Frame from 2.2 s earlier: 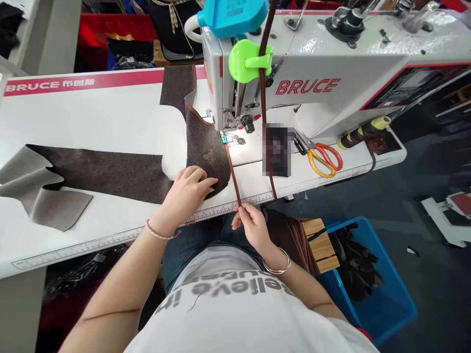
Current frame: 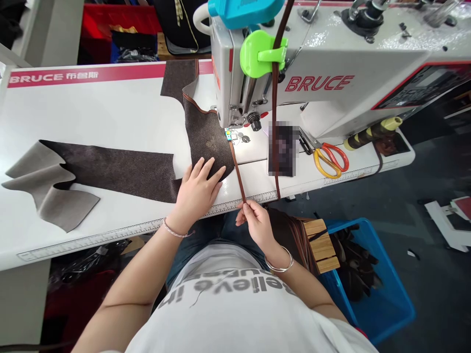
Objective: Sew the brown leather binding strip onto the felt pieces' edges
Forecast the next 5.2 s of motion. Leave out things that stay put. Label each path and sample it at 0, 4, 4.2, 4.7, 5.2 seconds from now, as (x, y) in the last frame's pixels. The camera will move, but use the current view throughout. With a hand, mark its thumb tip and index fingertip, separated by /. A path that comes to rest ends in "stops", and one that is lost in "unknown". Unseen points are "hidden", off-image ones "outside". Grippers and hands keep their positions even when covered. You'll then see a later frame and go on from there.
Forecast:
dark brown felt piece: (188, 175) (163, 165) stops

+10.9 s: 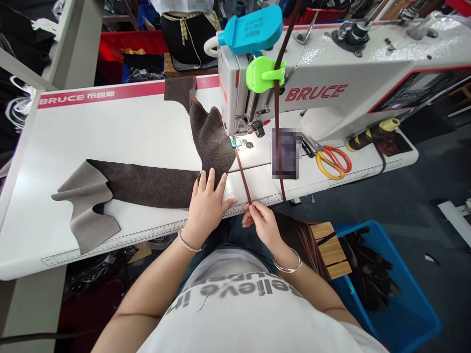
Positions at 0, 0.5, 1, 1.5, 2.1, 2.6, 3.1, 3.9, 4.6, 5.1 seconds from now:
dark brown felt piece: (188, 183) (188, 183) (186, 181) (187, 180) (193, 180) (197, 179) (201, 177) (204, 190) (233, 188) (233, 186)
left hand: (233, 197)/(224, 174) (232, 198)/(221, 176) (223, 192)/(221, 179) (224, 190)/(223, 177) (231, 188)/(229, 174) (236, 186)/(234, 171) (237, 182)/(237, 172) (228, 202)/(223, 205) (249, 229)/(248, 231) (232, 236)/(231, 223)
right hand: (249, 204)/(244, 211) (249, 204)/(244, 210) (250, 204)/(244, 210) (249, 204)/(243, 211) (247, 204)/(240, 211) (245, 204)/(238, 211) (245, 203)/(238, 209) (241, 205)/(236, 210) (244, 208)/(247, 213) (253, 213)/(248, 210)

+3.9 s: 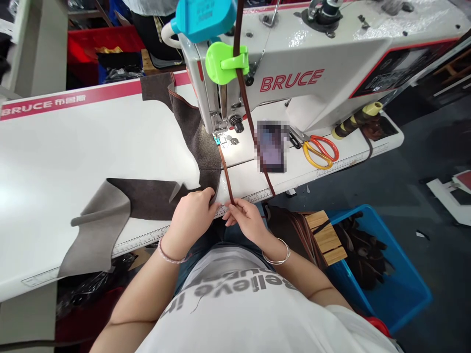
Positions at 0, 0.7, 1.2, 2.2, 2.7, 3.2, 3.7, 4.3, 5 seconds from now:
dark brown felt piece: (190, 192) (219, 188) (223, 185) (226, 185) (216, 182) (213, 166) (213, 165) stops
brown leather binding strip: (227, 176) (233, 177) (234, 178) (237, 176) (230, 177) (236, 175) (230, 177) stops
left hand: (215, 202)/(210, 205) (238, 228)/(237, 230) (226, 234)/(224, 222) (225, 235)/(227, 219) (221, 215)/(228, 201) (225, 182)/(221, 164) unknown
right hand: (228, 204)/(225, 209) (231, 207)/(235, 211) (241, 211)/(236, 208) (239, 210)/(240, 204) (231, 210)/(230, 208) (245, 204)/(240, 207) (238, 207)/(233, 213) (239, 203)/(233, 210) (237, 202)/(231, 206)

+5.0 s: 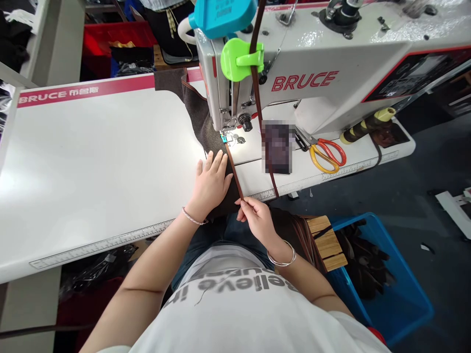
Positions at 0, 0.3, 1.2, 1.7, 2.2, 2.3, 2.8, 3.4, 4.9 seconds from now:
dark brown felt piece: (220, 159) (219, 158) (220, 157) (217, 166) (216, 164) (216, 164) (217, 166) stops
brown leather binding strip: (235, 174) (234, 173) (233, 173) (232, 163) (230, 150) stops
left hand: (230, 174)/(226, 155) (230, 174)/(226, 156) (230, 175)/(227, 156) (212, 161)/(204, 146) (204, 151)/(203, 147) (206, 150)/(204, 147) (217, 149)/(211, 139) (214, 149)/(211, 140) (220, 149)/(216, 140)
right hand: (240, 200)/(234, 205) (240, 200)/(233, 204) (239, 200)/(231, 204) (231, 183)/(232, 179) (224, 152)/(227, 162) (225, 152)/(227, 159) (223, 151)/(229, 156) stops

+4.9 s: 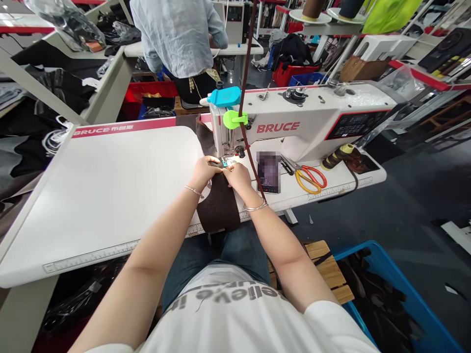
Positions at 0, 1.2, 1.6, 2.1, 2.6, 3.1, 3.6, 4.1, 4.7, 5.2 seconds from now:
dark brown felt piece: (219, 186) (217, 187) (218, 187) (218, 188) (218, 189) (219, 190) (220, 183) (217, 175) stops
brown leather binding strip: (227, 173) (227, 171) (227, 171) (227, 172) (227, 172) (227, 172) (232, 177) (231, 187) stops
left hand: (221, 171)/(218, 164) (223, 171)/(219, 163) (222, 172)/(218, 165) (223, 172)/(220, 164) (222, 171)/(220, 163) (218, 175)/(218, 162) (223, 180)/(226, 176) (226, 188)/(227, 175) stops
right hand: (224, 171)/(229, 175) (225, 170)/(228, 167) (225, 170)/(229, 166) (225, 171)/(228, 167) (226, 172)/(228, 167) (226, 174)/(228, 168) (229, 181)/(230, 178) (231, 206)/(226, 211) (234, 213)/(228, 218) (235, 212)/(229, 218)

